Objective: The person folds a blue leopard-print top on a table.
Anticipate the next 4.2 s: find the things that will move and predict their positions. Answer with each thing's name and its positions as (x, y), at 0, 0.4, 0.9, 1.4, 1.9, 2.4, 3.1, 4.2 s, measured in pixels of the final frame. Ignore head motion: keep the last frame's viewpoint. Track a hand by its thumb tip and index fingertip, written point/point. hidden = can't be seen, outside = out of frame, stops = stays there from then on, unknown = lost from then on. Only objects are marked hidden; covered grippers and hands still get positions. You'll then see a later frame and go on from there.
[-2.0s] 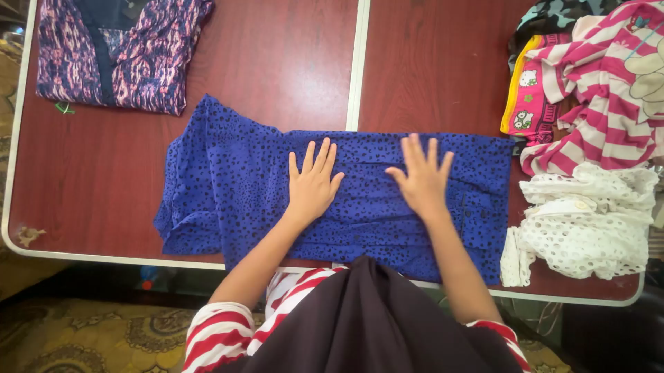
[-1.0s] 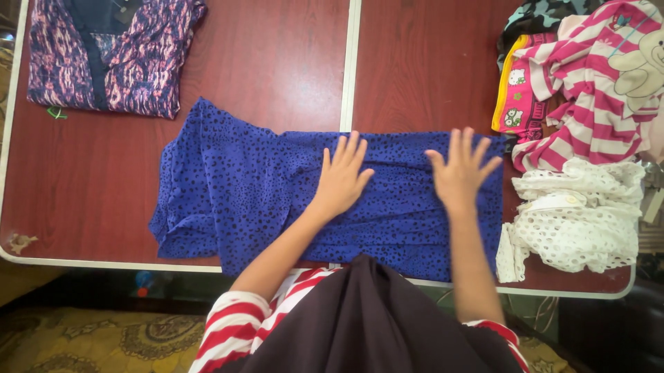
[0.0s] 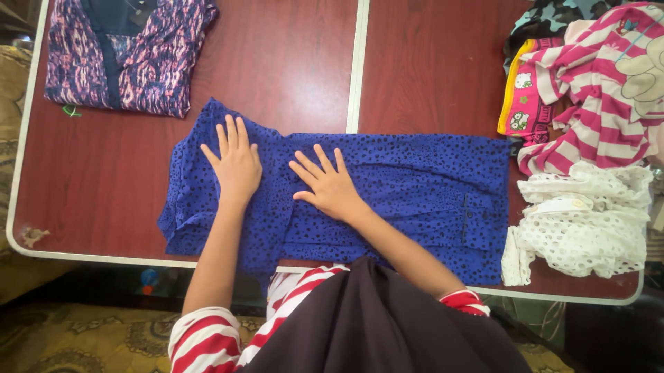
left hand: (254, 148)/(240, 120) (255, 146)/(226, 122) (262, 199)/(242, 176) (266, 275)/(243, 270) (254, 283)/(242, 304) (312, 170)/(313, 164) (274, 168)/(268, 152) (293, 171)/(287, 156)
right hand: (292, 199)/(290, 163) (315, 194)/(314, 163) (317, 198)/(316, 165) (318, 204)/(316, 175) (308, 221)/(302, 188) (367, 191)/(367, 168) (400, 208)/(395, 194) (441, 164)/(451, 138)

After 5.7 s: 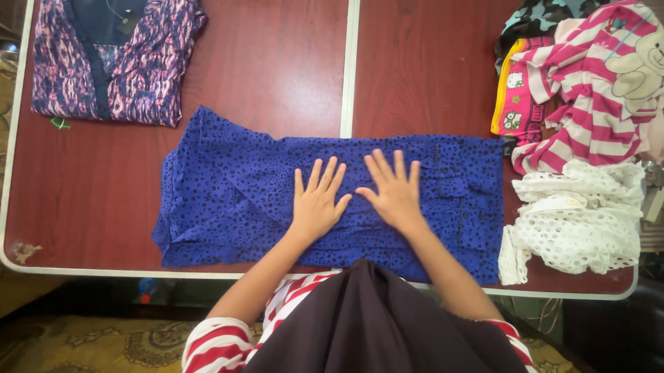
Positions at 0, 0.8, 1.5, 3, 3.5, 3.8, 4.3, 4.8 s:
left hand: (350, 196)/(343, 166) (308, 199)/(277, 169) (336, 208)/(329, 181) (372, 209)/(374, 182) (359, 225)/(350, 191) (359, 225)/(348, 190) (274, 166)/(244, 142) (198, 130)/(184, 124)
right hand: (356, 190)/(366, 157) (376, 183)/(395, 157) (370, 203)/(386, 174) (403, 208)/(434, 178) (417, 207)/(444, 181) (362, 213)/(371, 181) (350, 221)/(358, 191) (354, 211)/(359, 192)

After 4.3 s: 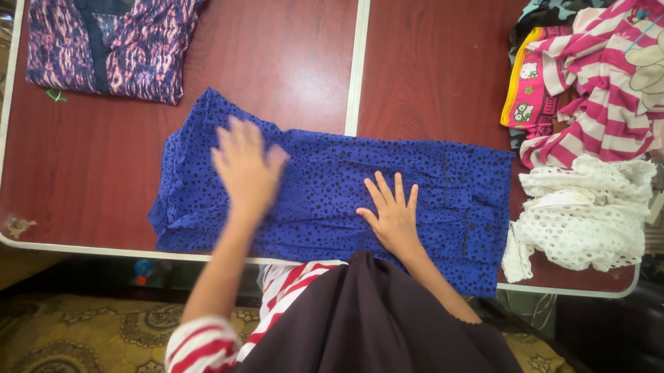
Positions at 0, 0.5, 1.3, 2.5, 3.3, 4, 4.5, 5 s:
left hand: (281, 152)/(252, 125) (204, 111)/(190, 104) (219, 123)/(218, 109) (230, 157)/(234, 155) (230, 158)/(228, 155) (226, 144)/(227, 141) (230, 131)/(229, 131) (226, 135)/(217, 129)
right hand: (357, 211)/(366, 180) (361, 201)/(367, 181) (304, 211)/(304, 202) (393, 163)/(398, 163) (397, 173)/(403, 148) (439, 156)/(443, 157) (433, 151)/(437, 147) (443, 153)/(447, 143)

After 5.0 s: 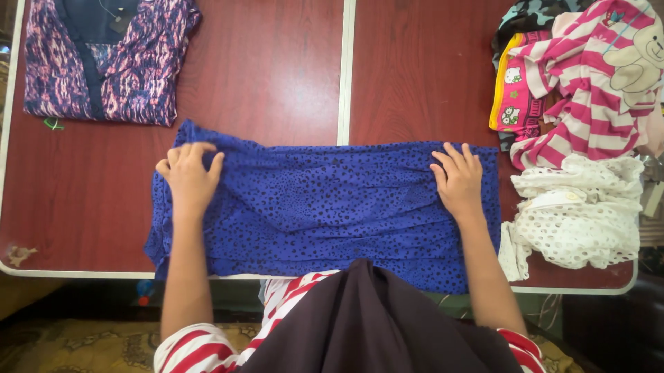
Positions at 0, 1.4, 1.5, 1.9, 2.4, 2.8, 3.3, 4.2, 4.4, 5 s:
left hand: (220, 157)/(212, 152) (374, 208)/(358, 169) (381, 205)/(375, 173) (379, 206)/(372, 174) (379, 207)/(374, 175) (391, 217)/(393, 190) (394, 219)/(395, 190) (411, 259)/(416, 216) stops
right hand: (432, 163)/(435, 153) (398, 185)/(421, 157) (378, 195)/(388, 170) (390, 200)/(413, 172) (431, 193)/(448, 172) (391, 232)/(406, 204) (473, 229)/(484, 217) (465, 223)/(495, 207) (475, 220)/(507, 211) (463, 230)/(484, 195)

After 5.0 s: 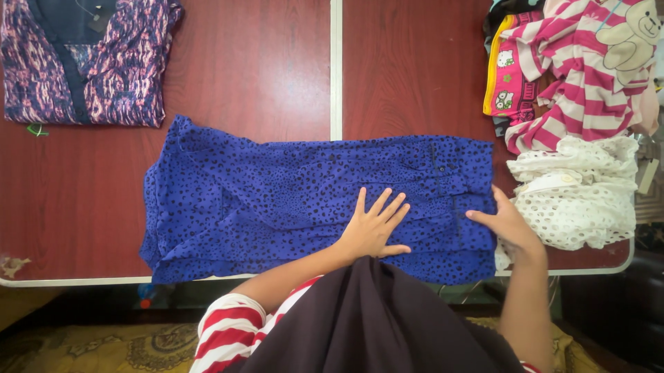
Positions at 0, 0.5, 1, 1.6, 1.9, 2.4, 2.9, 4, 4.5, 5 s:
blue leopard-print top: (320, 206) (316, 205) (301, 205) (298, 203) (296, 202) stops
left hand: (410, 249)/(409, 205) (386, 197)/(395, 181) (381, 196)/(377, 179) (388, 206)/(365, 165) (368, 230)/(373, 220) (374, 247)/(378, 235) (370, 254)/(375, 247) (376, 238)/(377, 204) (388, 188)/(397, 164) (399, 164)/(397, 143)
right hand: (456, 220)/(475, 184) (425, 214)/(447, 166) (401, 219)/(399, 190) (367, 256)/(372, 243) (361, 260)/(358, 253) (395, 252)/(393, 232) (398, 264)/(401, 238) (383, 216)/(391, 191) (374, 218)/(378, 195) (369, 217)/(377, 195)

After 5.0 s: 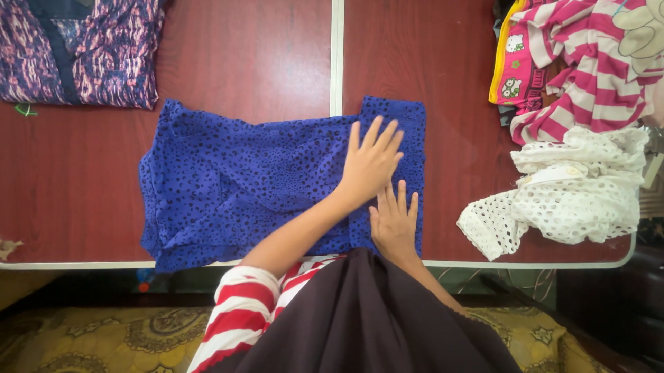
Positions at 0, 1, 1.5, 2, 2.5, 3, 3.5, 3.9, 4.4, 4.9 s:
blue leopard-print top: (289, 186) (289, 186) (289, 186) (289, 186) (289, 186) (289, 186) (289, 186) (292, 190) (347, 160) (348, 161)
left hand: (403, 153)/(401, 132) (415, 163)/(418, 132) (414, 163)/(418, 131) (397, 158)/(398, 129) (399, 162)/(394, 127) (376, 184)/(373, 151) (378, 204)/(370, 167) (358, 204)/(341, 171) (383, 204)/(376, 168) (316, 113)/(291, 81)
right hand: (371, 207)/(379, 184) (377, 214)/(388, 190) (383, 249)/(391, 221) (362, 217)/(369, 190) (383, 229)/(381, 217) (370, 228)/(371, 206) (383, 221)/(380, 210) (372, 180)/(375, 158) (438, 164)/(450, 142) (442, 181)/(449, 164)

